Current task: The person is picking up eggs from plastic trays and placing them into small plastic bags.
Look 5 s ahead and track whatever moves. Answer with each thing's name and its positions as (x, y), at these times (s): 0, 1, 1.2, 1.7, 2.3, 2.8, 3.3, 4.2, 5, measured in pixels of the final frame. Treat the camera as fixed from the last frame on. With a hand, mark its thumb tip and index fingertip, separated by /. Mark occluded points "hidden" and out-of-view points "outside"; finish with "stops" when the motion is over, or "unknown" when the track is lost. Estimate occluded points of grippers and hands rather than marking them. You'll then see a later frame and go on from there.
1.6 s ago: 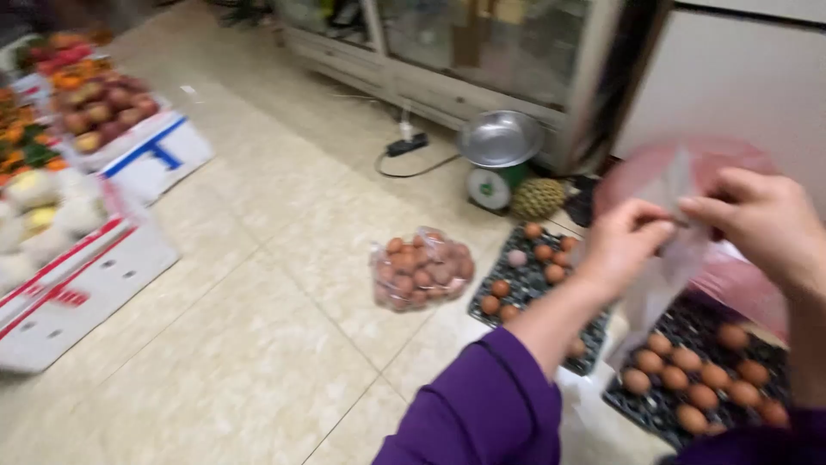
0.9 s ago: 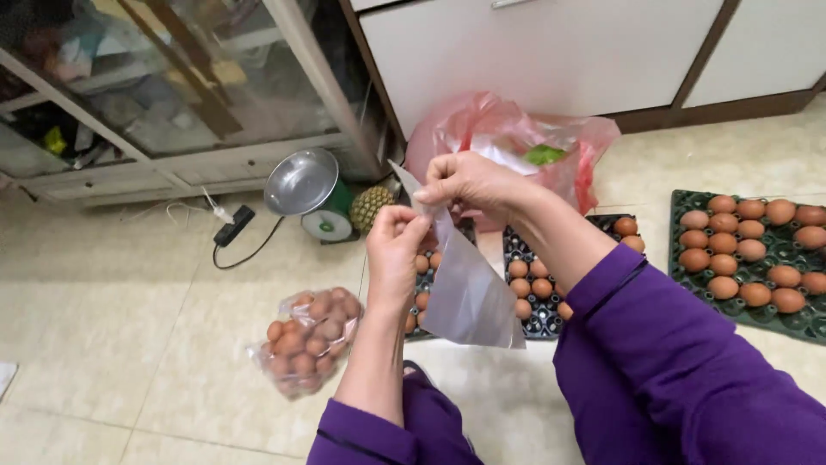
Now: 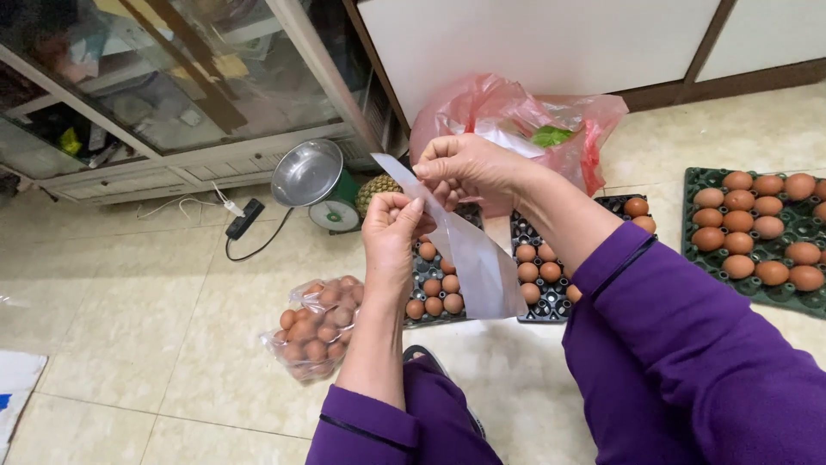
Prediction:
clear plastic bag: (475, 258) (470, 247) (475, 257) (463, 273) (460, 280) (447, 240) (449, 238) (477, 241) (479, 263)
left hand: (417, 199)/(407, 203) (421, 199)/(420, 198) (418, 198)/(420, 195) (423, 197)/(426, 194) (435, 213)/(431, 207) (401, 199)/(396, 198) (411, 201)/(409, 201) (441, 186)/(418, 194) (444, 186)/(434, 203)
right hand: (418, 171)/(425, 172) (441, 181)/(439, 173) (435, 180)/(431, 175) (435, 192)/(428, 188) (436, 192)/(430, 187) (437, 201)/(425, 189) (436, 202)/(433, 201) (452, 195)/(447, 190) (449, 208)/(447, 191)

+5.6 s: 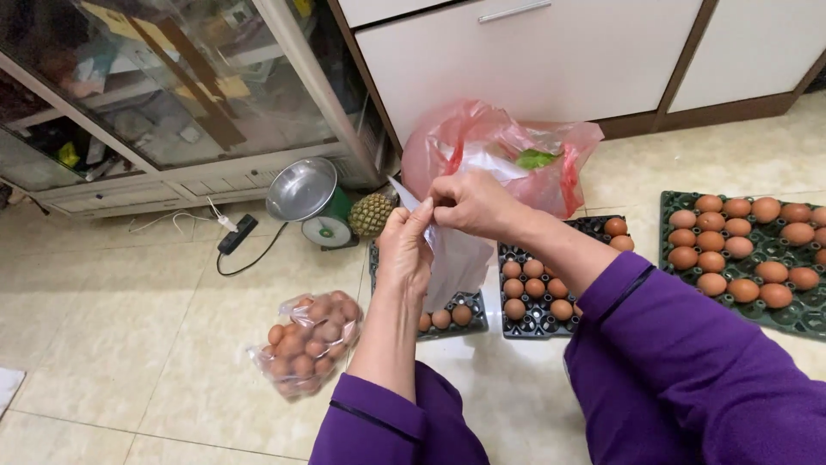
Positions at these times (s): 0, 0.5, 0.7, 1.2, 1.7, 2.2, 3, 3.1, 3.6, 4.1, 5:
clear plastic bag: (454, 258) (458, 261) (451, 276) (450, 276) (450, 279) (453, 278) (456, 258) (457, 270) (460, 271) (462, 262) (459, 262)
left hand: (428, 198)/(412, 216) (428, 205)/(411, 217) (425, 203)/(412, 208) (418, 200)/(409, 209) (417, 197)/(411, 210) (412, 192)/(410, 206) (430, 199)/(418, 210) (433, 200)/(419, 218) (429, 196)/(417, 213) (432, 200)/(419, 204) (427, 206)/(406, 214)
right hand: (437, 217)/(433, 212) (443, 198)/(436, 191) (439, 213)/(429, 195) (435, 219)/(427, 200) (434, 215)/(432, 211) (440, 211)/(432, 207) (439, 220)/(429, 209) (440, 218)/(432, 214) (440, 217)/(431, 211) (439, 200)/(435, 193) (437, 199)/(433, 189)

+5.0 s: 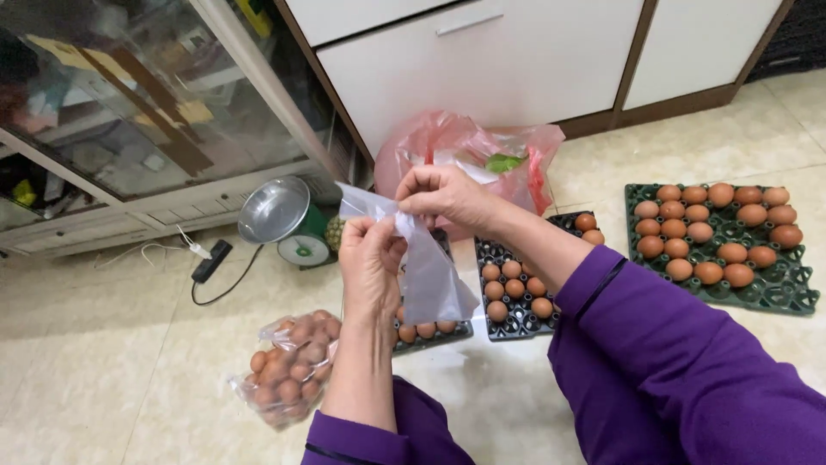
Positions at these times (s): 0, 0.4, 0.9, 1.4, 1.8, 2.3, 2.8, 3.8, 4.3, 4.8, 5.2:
clear plastic bag: (429, 269) (428, 269) (427, 267) (394, 235) (388, 237) (357, 242) (333, 268) hidden hidden (415, 315) (399, 330)
clear plastic bag: hidden hidden hidden (435, 183) (499, 138) (687, 96) (760, 61) (443, 149) (465, 182) (443, 188) (443, 188)
left hand: (393, 216)/(373, 226) (394, 218)/(372, 228) (389, 217)/(369, 225) (371, 219)/(349, 225) (358, 229)/(344, 231) (298, 270)/(281, 271) (267, 292)/(253, 292) unknown
right hand: (402, 209)/(397, 200) (395, 216)/(394, 204) (395, 211)/(397, 203) (463, 146)/(469, 142) (570, 102)/(570, 97) (814, 80)/(785, 63) outside (455, 139)/(456, 141) (480, 198)/(486, 179) (485, 314)/(455, 314) (508, 242)/(484, 275)

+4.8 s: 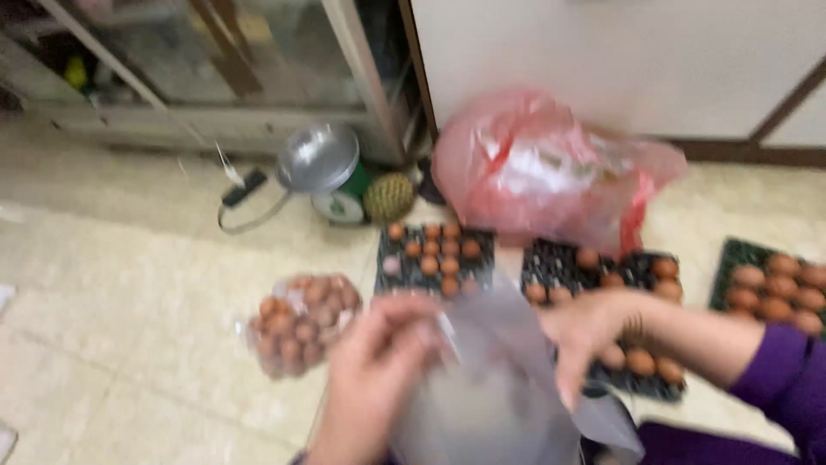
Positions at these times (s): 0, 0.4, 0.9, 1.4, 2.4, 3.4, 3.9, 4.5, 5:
clear plastic bag: (490, 381) (470, 400) (441, 398) (410, 399) (426, 357) (510, 392) (531, 338) (613, 412) outside
left hand: (429, 355)/(433, 324) (331, 323)/(312, 299) (325, 318)/(313, 300) (412, 326)/(413, 303) (353, 292)/(351, 291) (501, 374)/(494, 369) (412, 313)/(411, 314) (491, 331)/(494, 289) outside/(703, 399)
right hand: (581, 407)/(533, 385) (642, 330)/(588, 354) (528, 400)/(535, 293) (438, 421)/(442, 339) (520, 361)/(505, 342) (513, 362)/(519, 363) (645, 341)/(666, 349) (756, 369)/(791, 382) (685, 413)/(701, 419)

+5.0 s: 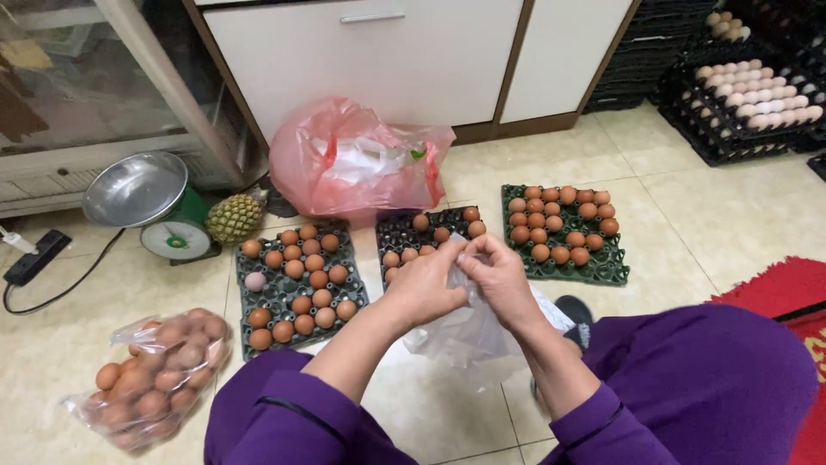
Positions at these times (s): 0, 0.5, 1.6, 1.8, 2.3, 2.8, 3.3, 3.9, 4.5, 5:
clear plastic bag: (471, 323) (479, 329) (448, 297) (453, 289) (462, 400) (464, 397) (480, 370) (479, 366) (460, 341) (463, 346)
left hand: (460, 292)/(466, 250) (429, 286)/(427, 287) (390, 285)/(396, 270) (421, 304)/(433, 293) (450, 397)/(456, 370) (488, 429)/(508, 438) (498, 363)/(505, 362) (452, 365)/(461, 357) (430, 353)/(441, 350) (430, 361)/(440, 359)
right hand: (458, 261)/(466, 260) (429, 287)/(439, 282) (485, 268)/(488, 268) (480, 272)/(486, 271) (478, 369)/(477, 363) (504, 343)/(492, 344) (510, 342)/(508, 342) (505, 335)/(500, 328) (498, 280)/(506, 274) (504, 274)/(504, 268)

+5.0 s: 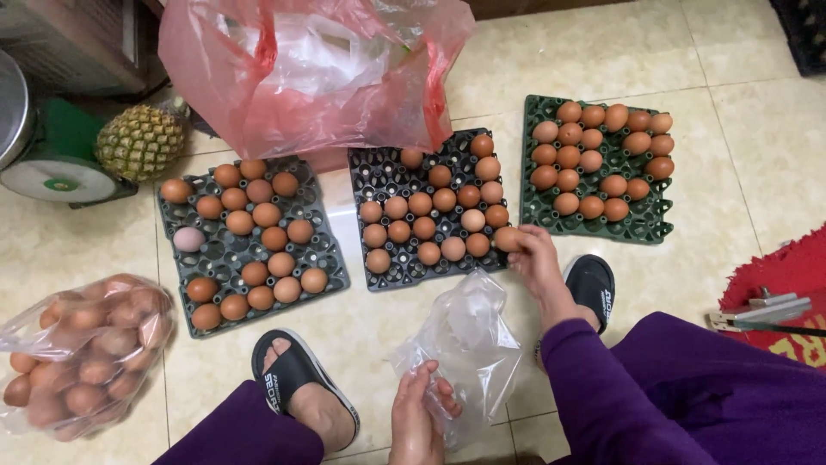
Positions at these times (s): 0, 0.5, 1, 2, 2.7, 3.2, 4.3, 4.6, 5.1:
brown egg: (507, 239) (506, 247) (504, 256) (503, 273) hidden hidden hidden hidden hidden
brown egg: (478, 244) (481, 243) (492, 230) (455, 267) hidden hidden hidden hidden hidden
brown egg: (453, 248) (453, 248) (453, 248) (472, 246) (449, 334) (449, 330) hidden hidden hidden
dark brown egg: (497, 216) (497, 216) (497, 216) (497, 216) (497, 216) (497, 216) (521, 216) (500, 217) (472, 198)
left hand: (421, 370)/(434, 362) (430, 372)/(446, 368) (433, 371)/(445, 365) (425, 368)/(435, 361) (433, 373)/(447, 361) (427, 368)/(431, 341) (424, 353)/(427, 331) stops
right hand: (522, 237)/(521, 226) (481, 244)/(488, 233) (493, 237)/(491, 213) (487, 254)/(450, 248) (448, 349)/(445, 326) (461, 345)/(450, 315) (526, 189)/(523, 196) (490, 191)/(503, 185) (482, 210)/(474, 187)

